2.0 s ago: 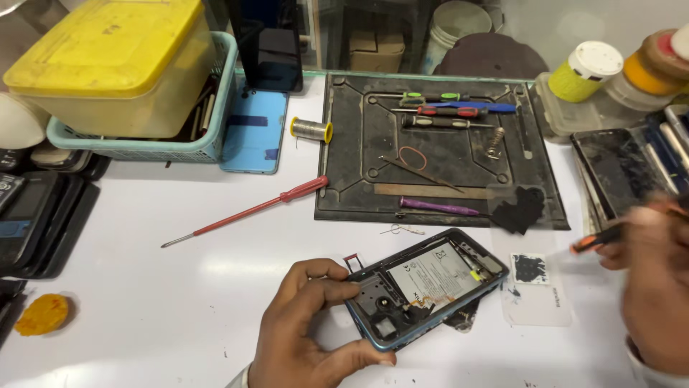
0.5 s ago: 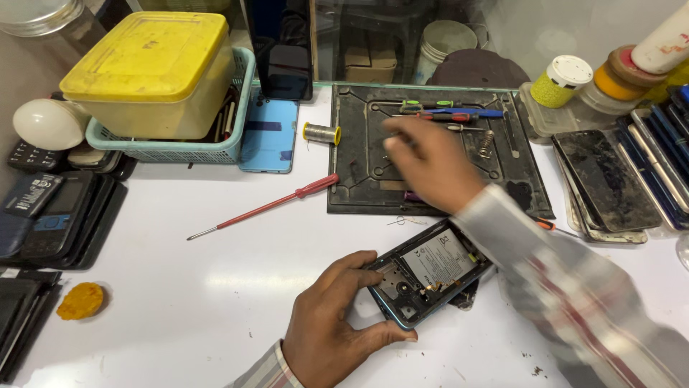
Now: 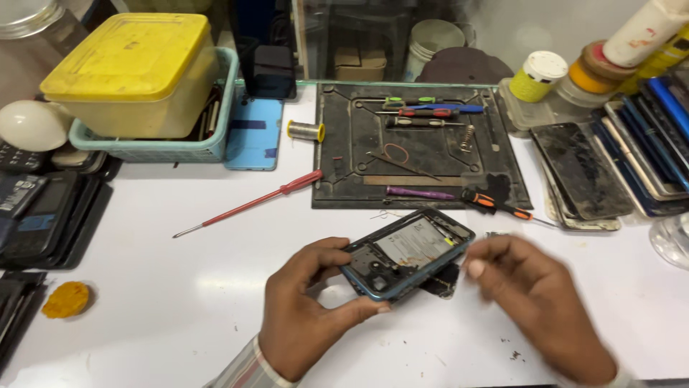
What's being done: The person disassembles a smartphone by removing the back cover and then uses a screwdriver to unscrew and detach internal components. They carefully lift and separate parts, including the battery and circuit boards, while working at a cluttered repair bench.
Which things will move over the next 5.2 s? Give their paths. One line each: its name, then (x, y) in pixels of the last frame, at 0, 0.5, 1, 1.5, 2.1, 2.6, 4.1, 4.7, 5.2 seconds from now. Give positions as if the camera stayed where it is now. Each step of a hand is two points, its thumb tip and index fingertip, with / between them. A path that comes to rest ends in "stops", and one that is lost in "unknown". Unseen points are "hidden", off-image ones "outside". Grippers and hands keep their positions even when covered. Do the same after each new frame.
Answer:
smartphone body with white battery: (407, 254) (415, 254) (439, 244) (448, 245) (476, 257) (418, 216) (409, 197) (399, 205) (401, 207)
blue phone housing frame: (408, 257) (414, 250) (438, 236) (451, 244) (488, 256) (427, 214) (420, 197) (414, 205) (406, 204)
left hand: (382, 307)/(348, 259) (398, 298)/(357, 263) (387, 280)/(389, 250) (371, 223)/(380, 207) (408, 191)/(432, 162) (391, 168)/(389, 153) (407, 211)/(371, 148) (418, 244)/(364, 168) (406, 226)/(383, 172)
right hand: (476, 268)/(468, 251) (450, 248)/(402, 236) (495, 227)/(423, 219) (508, 229)/(400, 222) (522, 239)/(422, 249) (478, 249)/(441, 229) (443, 268)/(420, 238) (429, 276)/(410, 244) (429, 274)/(415, 238)

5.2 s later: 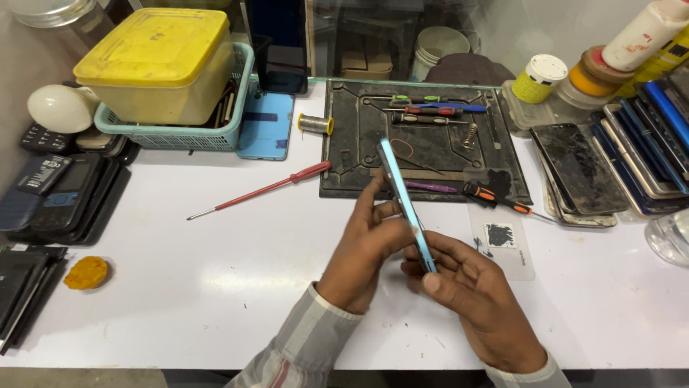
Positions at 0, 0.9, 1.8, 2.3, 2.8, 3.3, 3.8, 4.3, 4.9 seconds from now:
smartphone body with white battery: (403, 210) (410, 221) (402, 219) (402, 222) (384, 215) (373, 216) (353, 214) (359, 216) (372, 210)
blue phone housing frame: (408, 207) (426, 212) (427, 207) (435, 203) (485, 178) (522, 143) (489, 114) (471, 102) (436, 128)
left hand: (407, 229)/(385, 175) (411, 191)/(411, 199) (411, 191)/(395, 196) (406, 191)/(390, 194) (356, 178)/(391, 183) (330, 180)/(405, 172) (306, 181)/(375, 163) (311, 184)/(377, 164) (337, 174)/(399, 162)
right hand: (431, 277)/(417, 241) (437, 233)/(414, 229) (438, 234)/(423, 219) (436, 238)/(439, 210) (516, 199)/(468, 199) (568, 147)/(497, 167) (521, 99)/(467, 131) (479, 103)/(463, 119) (450, 152)/(477, 117)

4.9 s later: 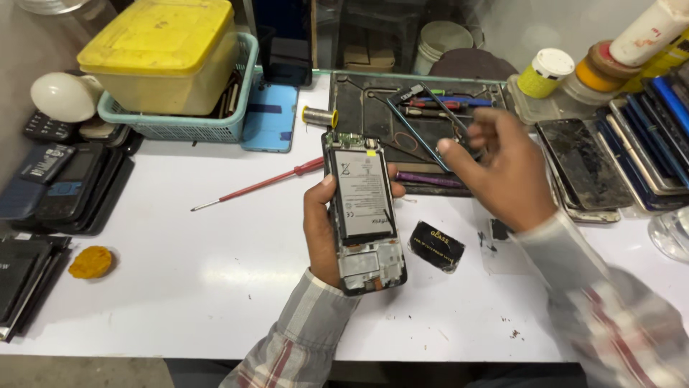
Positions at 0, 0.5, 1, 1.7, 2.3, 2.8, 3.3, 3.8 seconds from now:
smartphone body with white battery: (364, 211) (404, 216) (405, 264) (404, 274) (394, 274) stops
purple precision screwdriver: (431, 180) (431, 180) (431, 180) (431, 180) (431, 180) (435, 185) (424, 180) (426, 160)
left hand: (330, 173)/(392, 162) (380, 221)/(389, 180) (340, 298)/(339, 209) (343, 320)/(344, 239) (344, 192)/(336, 158) (327, 185)/(321, 163) (346, 171)/(338, 149) (243, 177)/(200, 136)
right hand: (444, 152)/(472, 118) (420, 293)/(436, 207) (445, 311)/(433, 226) (450, 315)/(434, 228) (542, 180)/(546, 166) (468, 208)/(464, 192) (440, 182)/(436, 171) (434, 162)/(440, 160)

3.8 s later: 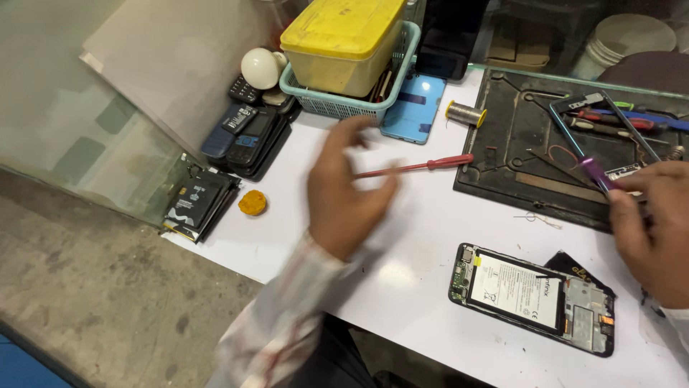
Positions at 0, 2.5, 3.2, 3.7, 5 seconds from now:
smartphone body with white battery: (531, 299) (531, 299) (525, 301) (527, 313) (540, 314)
purple precision screwdriver: (609, 189) (611, 192) (686, 181) outside (549, 234)
right hand: (611, 192)/(619, 192) (615, 206)/(630, 204) (665, 197)/(682, 193) (688, 209)/outside (549, 246)/(545, 228)

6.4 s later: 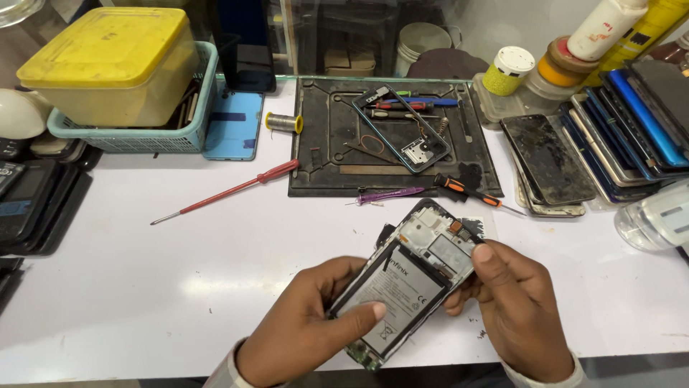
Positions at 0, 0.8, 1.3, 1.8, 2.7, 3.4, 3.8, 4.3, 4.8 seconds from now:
smartphone body with white battery: (404, 282) (406, 293) (389, 255) (371, 246) (380, 292) (403, 279) (397, 282) (399, 288) (396, 291)
purple precision screwdriver: (394, 194) (394, 194) (394, 194) (394, 194) (388, 198) (455, 223) (421, 266) (401, 261) (393, 268)
left hand: (382, 310)/(387, 276) (376, 312)/(383, 291) (374, 278)/(370, 254) (358, 271)/(355, 248) (360, 286)/(357, 245) (388, 276)/(378, 239) (335, 256)/(343, 231) (361, 352)/(328, 245) (362, 352)/(329, 250)
right hand: (485, 250)/(447, 262) (471, 275)/(439, 276) (443, 292)/(421, 285) (461, 281)/(446, 263) (405, 199)/(400, 187) (469, 230)/(465, 212) (435, 267)/(433, 260) (415, 259)/(415, 255) (406, 268)/(407, 260)

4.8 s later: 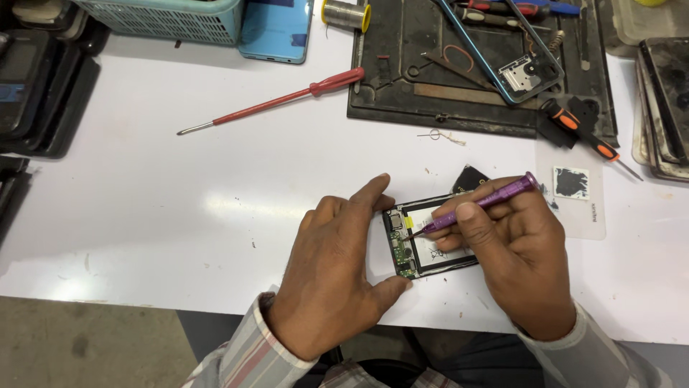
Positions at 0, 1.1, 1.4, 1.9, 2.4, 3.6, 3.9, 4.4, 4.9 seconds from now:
smartphone body with white battery: (450, 233) (452, 222) (403, 203) (408, 219) (382, 227) (392, 254) (394, 252) (392, 252) (397, 255)
purple precision screwdriver: (474, 208) (560, 225) (532, 244) (585, 236) (593, 245) (603, 289) (607, 289) (586, 279) (624, 258)
left hand: (403, 290)/(380, 178) (418, 270)/(417, 175) (417, 273)/(374, 206) (400, 275)/(468, 210) (426, 293)/(461, 193) (432, 324)/(440, 214) (433, 322)/(441, 213) (436, 317)/(448, 213) (445, 318)/(465, 216)
right hand: (468, 209)/(467, 200) (549, 214)/(529, 208) (523, 235)/(506, 231) (568, 221)/(553, 223) (557, 241)/(553, 235) (584, 295)/(562, 286) (579, 294)/(560, 284) (568, 278)/(542, 278) (606, 259)/(583, 260)

